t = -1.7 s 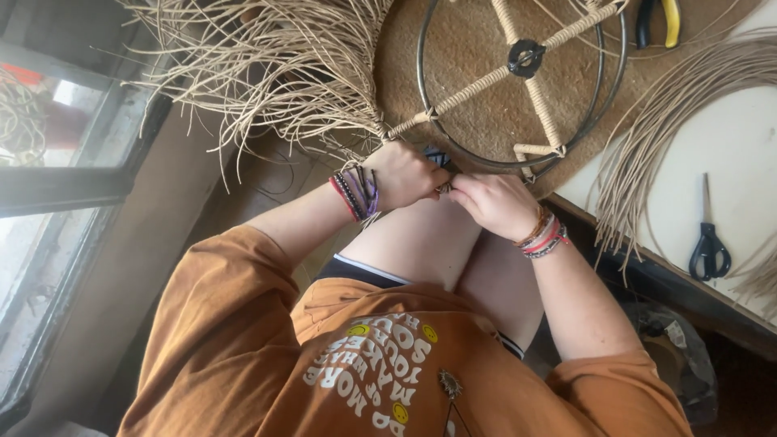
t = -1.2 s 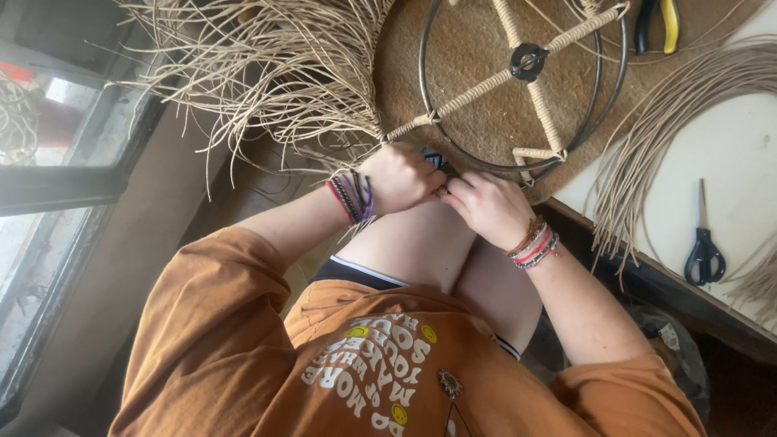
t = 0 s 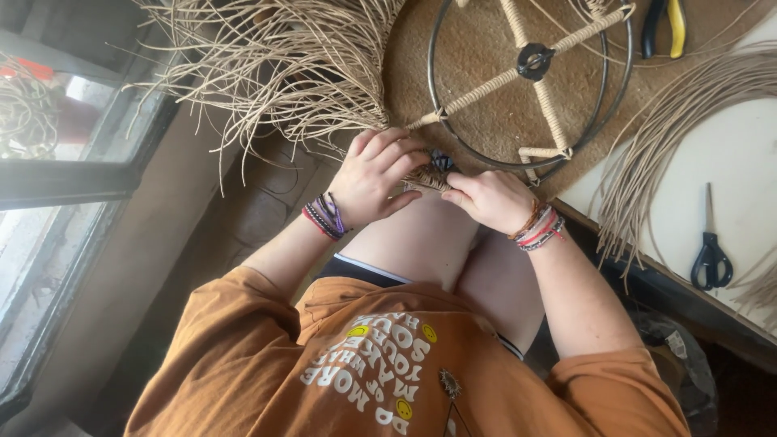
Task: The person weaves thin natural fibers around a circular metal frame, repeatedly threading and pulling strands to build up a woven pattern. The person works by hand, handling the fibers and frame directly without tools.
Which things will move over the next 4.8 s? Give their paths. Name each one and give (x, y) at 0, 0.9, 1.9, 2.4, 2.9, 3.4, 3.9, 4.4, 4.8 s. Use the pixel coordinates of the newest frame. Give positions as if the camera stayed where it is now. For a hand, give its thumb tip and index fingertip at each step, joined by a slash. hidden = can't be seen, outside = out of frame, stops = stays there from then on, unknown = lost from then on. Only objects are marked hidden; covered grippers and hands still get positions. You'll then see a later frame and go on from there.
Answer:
round metal frame with fiber fringe: (534, 62) (518, 76) stops
thin tan fiber strand: hidden hidden hidden hidden (700, 155) (742, 156) (601, 273) (559, 342) (549, 365)
left hand: (427, 195)/(426, 157) (401, 170)/(405, 150) (578, 251)/(580, 244) (709, 179)/(720, 171) (672, 193)/(679, 196) (633, 195)/(650, 196) (595, 154)/(609, 163) (606, 216)/(620, 224) (609, 271)/(623, 266)
right hand: (446, 192)/(449, 189) (401, 181)/(414, 180) (593, 242)/(594, 228) (690, 160)/(687, 135) (724, 141)/(714, 129) (693, 246)/(674, 233) (678, 278)/(647, 283) (610, 323)/(594, 320) (573, 336)/(556, 337)

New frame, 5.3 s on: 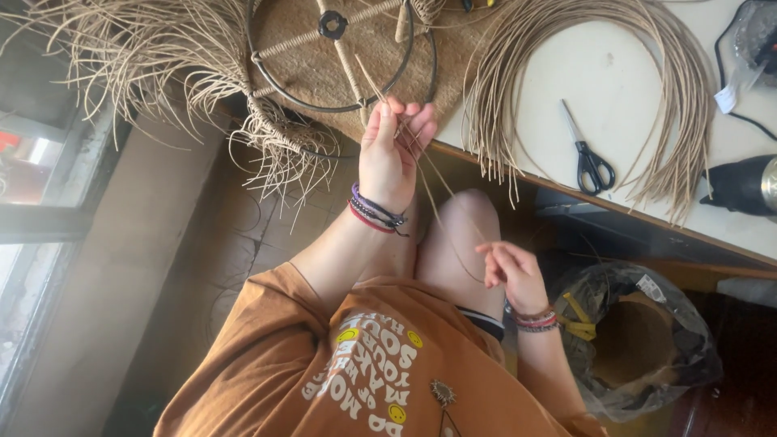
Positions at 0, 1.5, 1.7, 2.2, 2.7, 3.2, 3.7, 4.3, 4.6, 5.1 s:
thin tan fiber strand: (474, 276) (390, 211) (363, 199) (360, 173) (360, 156) (359, 161) (361, 165) (346, 167) (354, 166) (356, 164)
left hand: (384, 106)/(403, 111) (350, 202)/(346, 161) (350, 181)/(337, 143) (374, 218)/(365, 237) (362, 150)/(367, 148) (348, 170)/(349, 161) (282, 193)/(273, 194) (316, 140)/(338, 154) (307, 115)/(314, 145) (288, 93)/(297, 121)
right hand: (496, 250)/(479, 248) (393, 162)/(387, 148) (354, 145)/(353, 142) (363, 193)/(355, 185) (367, 169)/(359, 155) (380, 176)/(370, 177) (372, 172)/(360, 174) (360, 176)/(358, 176) (366, 175)/(371, 192) (373, 183)/(383, 197)

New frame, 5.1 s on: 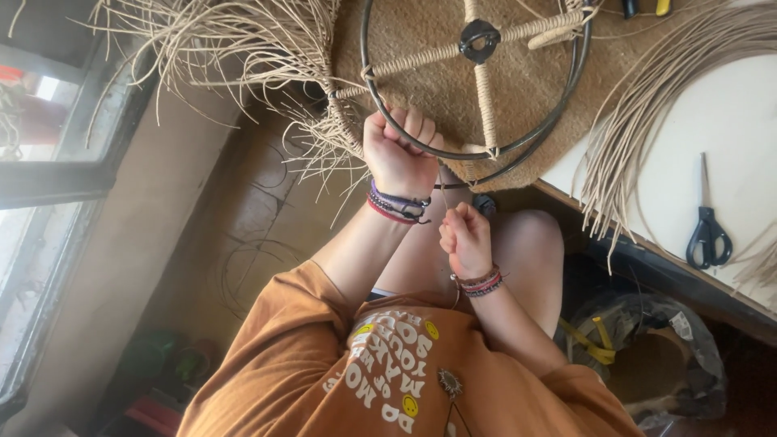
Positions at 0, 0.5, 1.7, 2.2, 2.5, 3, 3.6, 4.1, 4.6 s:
thin tan fiber strand: (443, 194) (431, 207) (373, 186) hidden hidden hidden hidden hidden hidden
thin tan fiber strand: hidden hidden hidden hidden hidden (762, 93) (543, 283) (510, 341) (510, 342)
left hand: (385, 105)/(389, 142) (402, 223)/(396, 254) (373, 203)/(369, 195) (518, 250)/(511, 253) (601, 242)/(592, 245) (613, 184)/(633, 176) (494, 169)/(506, 201) (545, 261)/(565, 247) (539, 262)/(558, 273)
right hand: (449, 208)/(457, 227) (450, 238)/(447, 225) (419, 195)/(435, 191) (654, 177)/(652, 165) (653, 133)/(640, 129) (661, 193)/(657, 195) (619, 293)/(599, 297) (550, 299)/(529, 305) (532, 302)/(511, 306)

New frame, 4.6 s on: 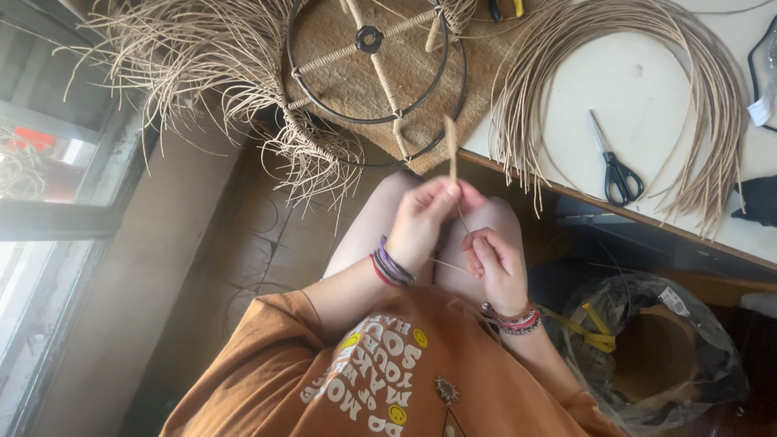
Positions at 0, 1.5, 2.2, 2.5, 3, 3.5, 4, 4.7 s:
thin tan fiber strand: (459, 268) (476, 249) (387, 202) (401, 181) (405, 164) (390, 170) stops
left hand: (458, 181)/(476, 189) (375, 197)/(393, 191) (389, 180)/(380, 162) (399, 214)/(399, 222) (405, 154)/(405, 154) (339, 173)/(335, 176) (376, 201)/(367, 167) (315, 104)/(325, 135)
right hand: (477, 238)/(462, 247) (512, 241)/(496, 236) (389, 164)/(389, 148) (405, 200)/(393, 197) (408, 174)/(405, 163) (409, 184)/(400, 184) (402, 182)/(392, 182) (403, 189)/(410, 202)

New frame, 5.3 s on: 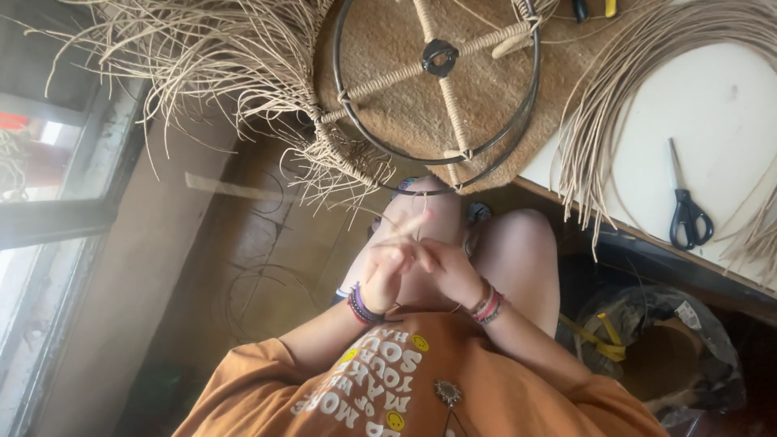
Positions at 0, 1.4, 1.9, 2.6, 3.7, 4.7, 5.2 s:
thin tan fiber strand: (424, 211) (369, 190) hidden hidden hidden hidden hidden
thin tan fiber strand: hidden hidden hidden hidden (518, 268) (518, 277) (500, 290)
left hand: (398, 249)/(407, 281) (355, 207)/(356, 199) (397, 217)/(397, 217) (598, 213)/(612, 198) (426, 123)/(448, 158) (443, 190)/(473, 204) (427, 168)/(454, 163)
right hand: (419, 252)/(413, 256) (387, 189)/(396, 184) (394, 196)/(395, 183) (618, 127)/(607, 120) (596, 270)/(583, 270) (538, 284)/(517, 290) (506, 291)/(504, 305)

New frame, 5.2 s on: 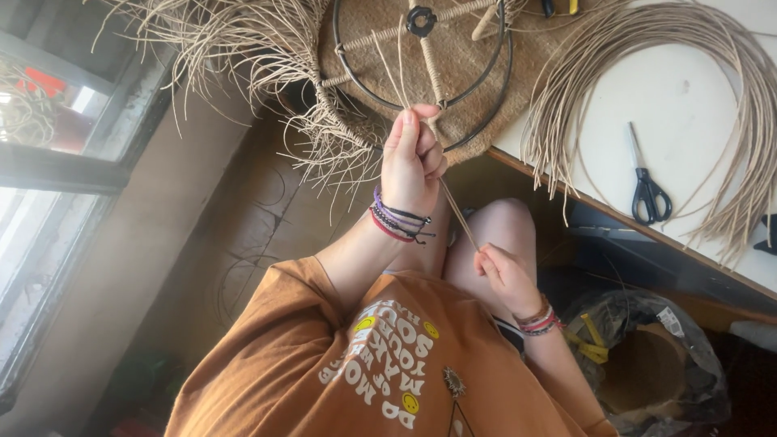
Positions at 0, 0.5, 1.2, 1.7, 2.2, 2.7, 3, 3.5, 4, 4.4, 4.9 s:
thin tan fiber strand: (471, 240) (474, 241) (425, 159) (433, 161) (418, 169) (409, 159) (409, 165) (414, 166) (399, 165) (365, 166) (359, 162)
left hand: (407, 114)/(430, 110) (370, 182)/(400, 178) (415, 188)/(410, 196) (429, 148)/(427, 157) (390, 172)/(381, 172) (389, 163)/(410, 165) (363, 108)/(370, 142) (358, 81)/(364, 111) (368, 177)/(370, 209) (365, 190)/(346, 209) (343, 173)/(341, 178)
right hand: (481, 254)/(479, 270) (516, 226)/(498, 224) (430, 191)/(420, 185) (433, 173)/(436, 155) (433, 181)/(423, 182) (419, 178)/(412, 180) (418, 176)/(419, 192) (422, 188)/(429, 204) (413, 189)/(409, 172) (375, 160)/(407, 161) (368, 156)/(407, 164)

